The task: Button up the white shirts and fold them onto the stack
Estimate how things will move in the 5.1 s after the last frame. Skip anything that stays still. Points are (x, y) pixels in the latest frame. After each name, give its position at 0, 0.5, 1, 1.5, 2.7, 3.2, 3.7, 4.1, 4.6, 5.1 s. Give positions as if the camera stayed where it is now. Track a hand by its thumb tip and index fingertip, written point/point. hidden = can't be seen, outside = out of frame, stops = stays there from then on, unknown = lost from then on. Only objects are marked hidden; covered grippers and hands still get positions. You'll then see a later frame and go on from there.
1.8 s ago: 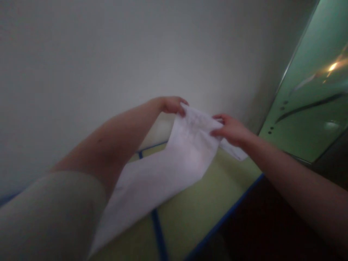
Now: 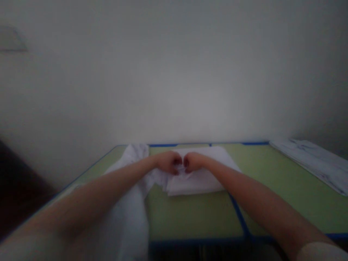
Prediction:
white shirt: (196, 173) (196, 173) (201, 171) (200, 170) (202, 171) (197, 175) (217, 198) (213, 199) (214, 202) (213, 207)
left hand: (176, 172)/(181, 167) (181, 159)/(181, 156) (178, 161)/(181, 154) (197, 188)/(198, 169) (198, 178)/(201, 164) (185, 193)/(185, 170) (196, 186)/(189, 181) (185, 181)/(183, 173) (185, 196)/(182, 177) (176, 219)/(177, 209)
right hand: (187, 173)/(185, 167) (185, 158)/(186, 154) (228, 166)/(226, 157) (232, 176)/(230, 159) (221, 177)/(220, 158) (225, 182)/(218, 163) (245, 180)/(244, 173) (255, 199)/(247, 180) (256, 208)/(250, 181) (274, 245)/(256, 224)

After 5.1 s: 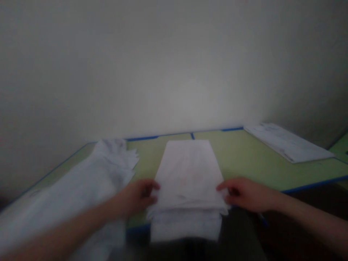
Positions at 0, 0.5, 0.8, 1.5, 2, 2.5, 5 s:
white shirt: (189, 185) (188, 189) (189, 192) (194, 181) (185, 179) (182, 183) (225, 163)
left hand: (156, 198)/(158, 191) (146, 230)/(164, 212) (149, 219)/(161, 209) (146, 187)/(146, 173) (159, 118)/(161, 122) (155, 142)/(152, 148) unknown
right hand: (228, 202)/(219, 192) (227, 216)/(214, 204) (228, 224)/(216, 202) (251, 187)/(235, 172) (198, 117)/(199, 117) (195, 136)/(202, 140) (264, 167)/(257, 164)

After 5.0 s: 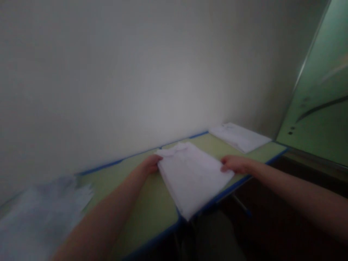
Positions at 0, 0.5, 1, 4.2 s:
white shirt: (193, 176) (208, 173) (212, 172) (238, 143)
right hand: (225, 173)/(220, 171) (213, 146)/(214, 148) (211, 136)/(209, 134) (265, 148)/(265, 144)

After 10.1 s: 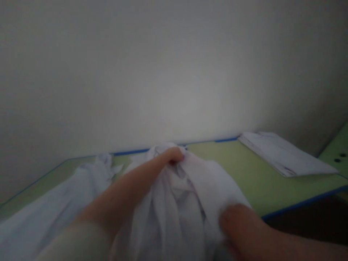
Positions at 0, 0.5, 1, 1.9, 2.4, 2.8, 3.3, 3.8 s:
white shirt: (182, 207) (188, 194) (193, 185) (193, 200) (198, 201) (197, 204) (198, 207) (203, 214)

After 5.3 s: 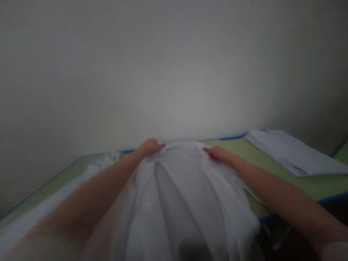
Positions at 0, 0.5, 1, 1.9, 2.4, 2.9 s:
white shirt: (182, 199) (183, 195) (190, 196) (195, 212) (201, 246) (189, 227)
left hand: (163, 146)/(157, 149) (170, 144)/(167, 145) (186, 142)/(184, 145) (158, 249)/(148, 243) (155, 236)/(143, 232) outside
right hand: (204, 150)/(209, 158) (200, 137)/(200, 138) (191, 142)/(194, 145) (255, 233)/(254, 227) (244, 203)/(230, 197) outside

